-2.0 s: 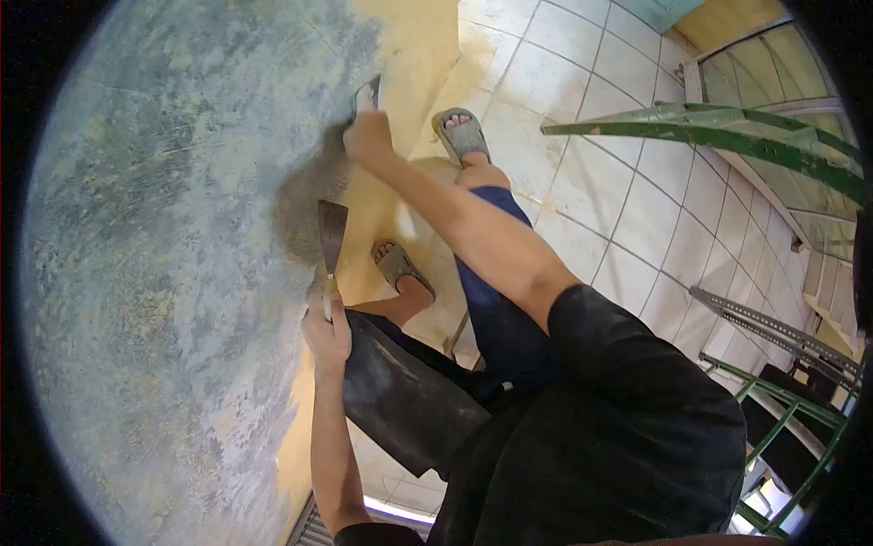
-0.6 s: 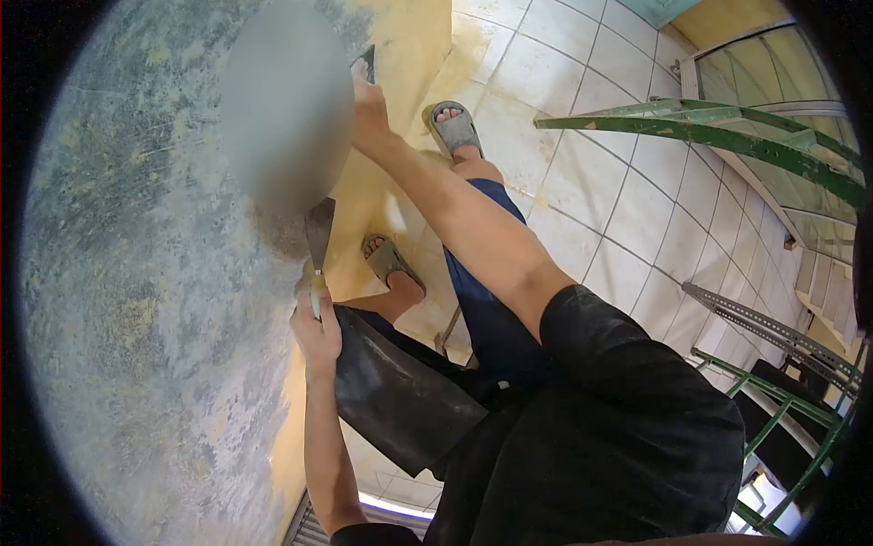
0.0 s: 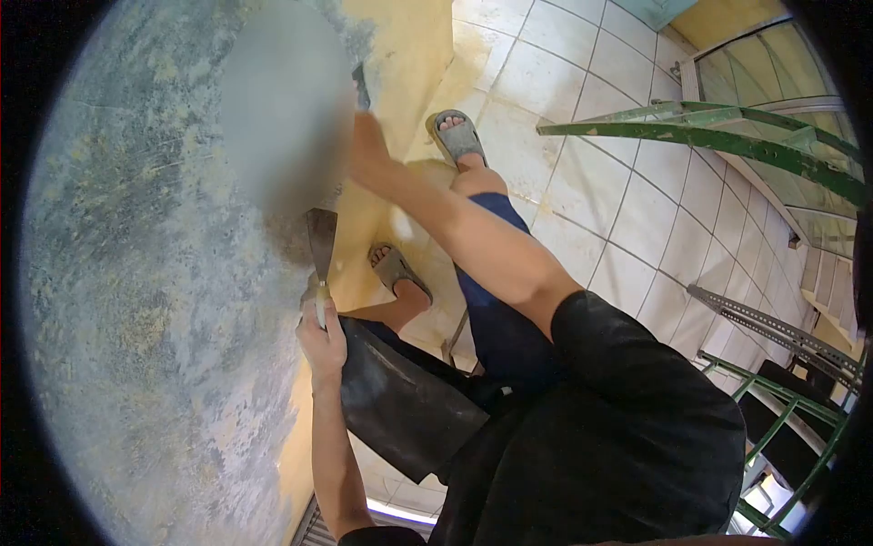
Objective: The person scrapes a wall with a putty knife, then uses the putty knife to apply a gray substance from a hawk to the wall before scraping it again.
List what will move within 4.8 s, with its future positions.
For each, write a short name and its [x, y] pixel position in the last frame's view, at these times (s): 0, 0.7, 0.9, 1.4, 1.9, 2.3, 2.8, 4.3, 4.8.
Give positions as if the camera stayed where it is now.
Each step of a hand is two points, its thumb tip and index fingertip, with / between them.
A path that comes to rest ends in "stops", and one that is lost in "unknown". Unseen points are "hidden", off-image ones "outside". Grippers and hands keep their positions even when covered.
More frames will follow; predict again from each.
putty knife: [322, 255] [320, 260] [320, 260] [318, 266] [329, 262] [333, 271] [324, 276] [321, 284] [321, 284]
small folded sandpaper: [360, 87] [367, 81] [378, 81] [351, 137] [354, 143] [356, 149] [336, 167] [335, 166] [347, 152]
left hand: [327, 301]/[321, 286] [327, 309]/[319, 296] [327, 307]/[324, 299] [323, 313]/[318, 301] [330, 310]/[328, 309] [334, 314]/[331, 305] [326, 314]/[319, 300] stops
right hand: [353, 115]/[365, 69] [356, 119]/[368, 79] [365, 110]/[372, 77] [348, 161]/[366, 127] [341, 175]/[361, 148] [341, 176]/[349, 160] [330, 197]/[340, 166] [320, 203]/[334, 156] [336, 188]/[355, 144]

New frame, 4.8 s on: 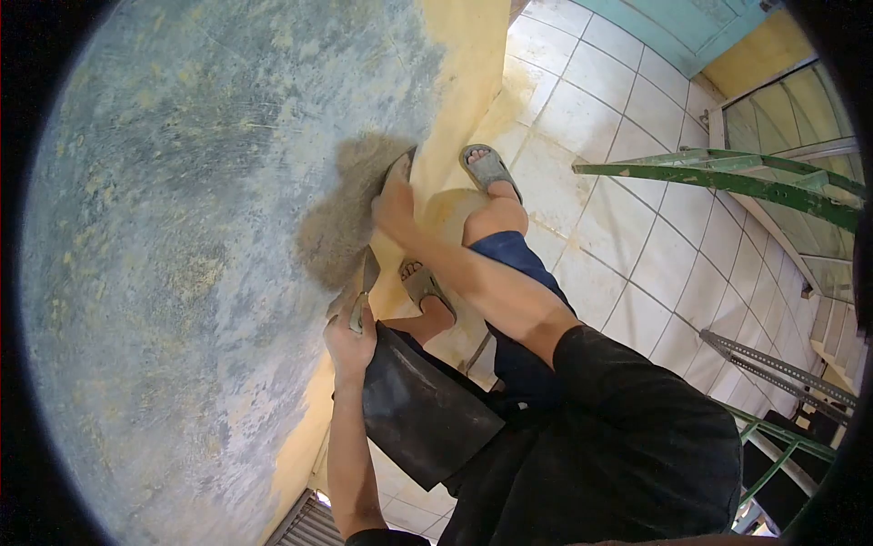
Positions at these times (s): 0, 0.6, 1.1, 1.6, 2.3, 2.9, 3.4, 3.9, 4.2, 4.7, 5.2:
small folded sandpaper: [405, 162] [408, 156] [385, 163] [410, 142] [418, 132] [400, 182] [384, 192] [381, 198] [378, 200] [408, 170] [378, 203]
right hand: [390, 194]/[413, 156] [380, 191]/[403, 158] [367, 213]/[384, 167] [378, 182]/[403, 144] [383, 182]/[401, 154] [372, 212]/[388, 186] [362, 227]/[387, 183] [366, 227]/[385, 188] [365, 227]/[388, 187] [382, 197]/[399, 163] [371, 227]/[391, 186]

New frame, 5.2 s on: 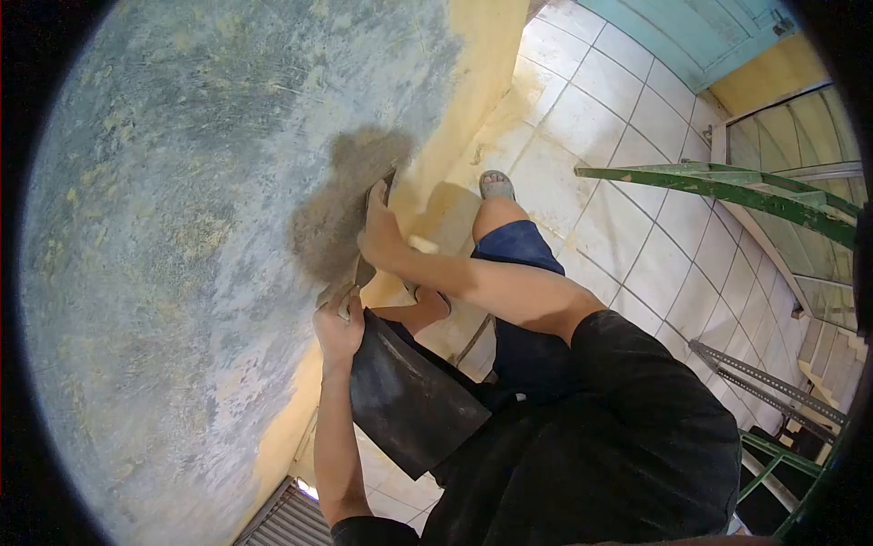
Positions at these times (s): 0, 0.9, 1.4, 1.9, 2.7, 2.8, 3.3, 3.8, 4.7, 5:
small folded sandpaper: [385, 186] [396, 172] [383, 174] [382, 166] [397, 182] [380, 196] [362, 215] [379, 205] [333, 237] [333, 244]
left hand: [354, 294]/[352, 286] [351, 298]/[347, 289] [355, 295]/[351, 287] [358, 289]/[355, 279] [365, 289]/[361, 278] [360, 289]/[356, 278] [358, 294]/[354, 285] [357, 298]/[353, 287] [346, 315]/[343, 311] [345, 318]/[341, 311]
right hand: [375, 210]/[400, 170] [357, 203]/[386, 178] [363, 220]/[376, 177] [359, 213]/[377, 161] [368, 201]/[391, 183] [362, 222]/[381, 204] [346, 245]/[355, 222] [356, 231]/[366, 225] [316, 276]/[333, 231] [312, 288]/[311, 262]

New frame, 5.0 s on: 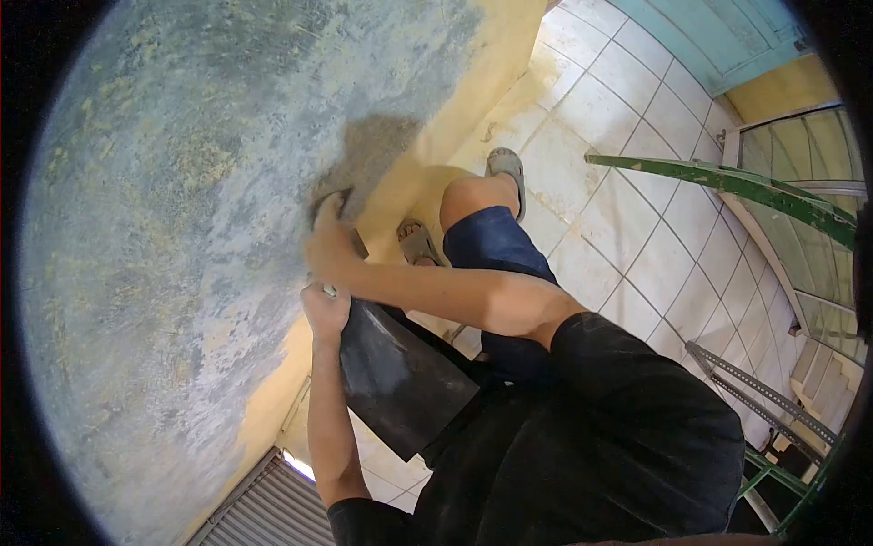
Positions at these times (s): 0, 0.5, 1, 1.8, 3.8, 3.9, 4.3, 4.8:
putty knife: [359, 246] [334, 278] [341, 267] [360, 246] [352, 249] [352, 249] [354, 246] [358, 246]
small folded sandpaper: [337, 202] [350, 190] [359, 187] [337, 189] [396, 153] [430, 121] [408, 134] [402, 124]
right hand: [311, 245]/[313, 219] [320, 203]/[334, 177] [322, 223]/[320, 193] [319, 222]/[333, 180] [382, 176]/[395, 147] [393, 147]/[411, 138] [385, 162]/[412, 130] [369, 165]/[397, 125]

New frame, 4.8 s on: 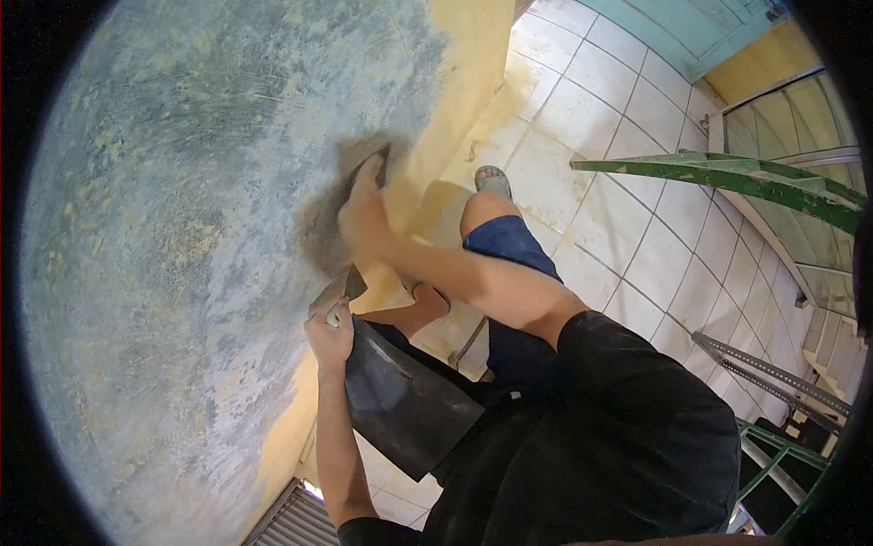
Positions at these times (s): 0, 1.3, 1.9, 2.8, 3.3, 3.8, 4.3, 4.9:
putty knife: [352, 288] [349, 288] [350, 287] [356, 283] [351, 290] [344, 279] [385, 249] [436, 224]
small folded sandpaper: [379, 164] [390, 164] [399, 151] [413, 97] [439, 122] [413, 252] [419, 302] [431, 296]
left hand: [343, 303]/[341, 298] [340, 303]/[339, 297] [340, 303]/[336, 293] [349, 300]/[347, 293] [341, 303]/[337, 296] [342, 309]/[331, 296] [368, 315]/[371, 306] [392, 317]/[398, 298]
right hand: [352, 209]/[374, 166] [371, 190]/[396, 159] [386, 182]/[401, 149] [380, 146]/[400, 100] [442, 113]/[442, 97] [443, 238]/[418, 226] [442, 280]/[430, 278] [446, 270]/[430, 265]

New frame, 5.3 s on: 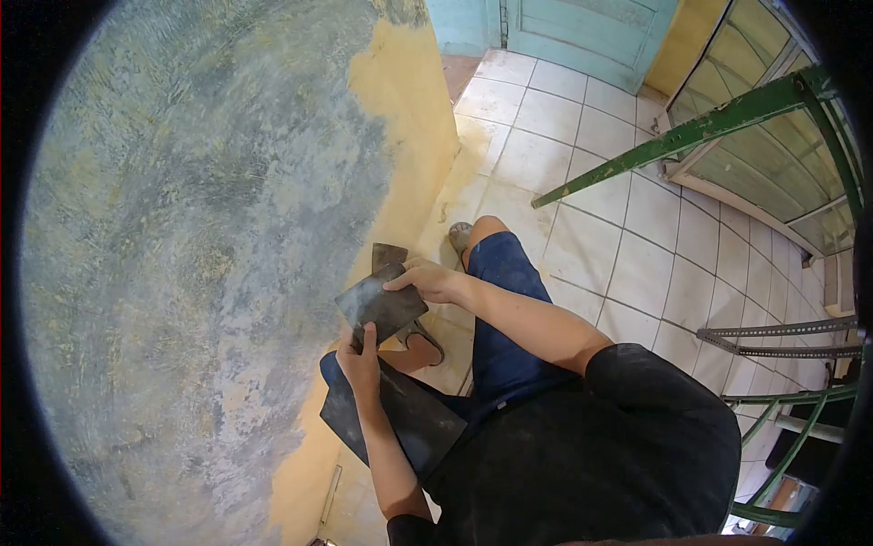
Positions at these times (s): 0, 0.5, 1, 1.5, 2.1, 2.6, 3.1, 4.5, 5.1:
putty knife: [387, 258] [403, 251] [426, 268] [456, 355] [466, 320] [477, 300] [455, 186] [421, 140] [411, 132]
small folded sandpaper: [381, 306] [350, 348] [361, 376] [374, 358] [409, 289] [409, 260] [412, 229] [419, 229] [426, 264]
large black sandpaper sheet: [405, 420] [405, 420] [409, 426] [413, 415] [418, 372] [427, 347] [440, 317] [457, 292] [457, 292]
left hand: [368, 327]/[370, 327] [337, 366]/[337, 367] [349, 389]/[329, 381] [365, 373]/[340, 351] [394, 300]/[383, 285] [395, 279]/[379, 265] [391, 249]/[389, 239] [391, 224]/[390, 221] [393, 171]/[387, 181]
right hand: [388, 285]/[381, 285] [398, 266]/[396, 261] [419, 282]/[427, 280] [461, 360]/[457, 341] [477, 335]/[494, 333] [474, 306]/[482, 300] [451, 202]/[464, 202] [420, 152]/[422, 146] [419, 148]/[418, 144]

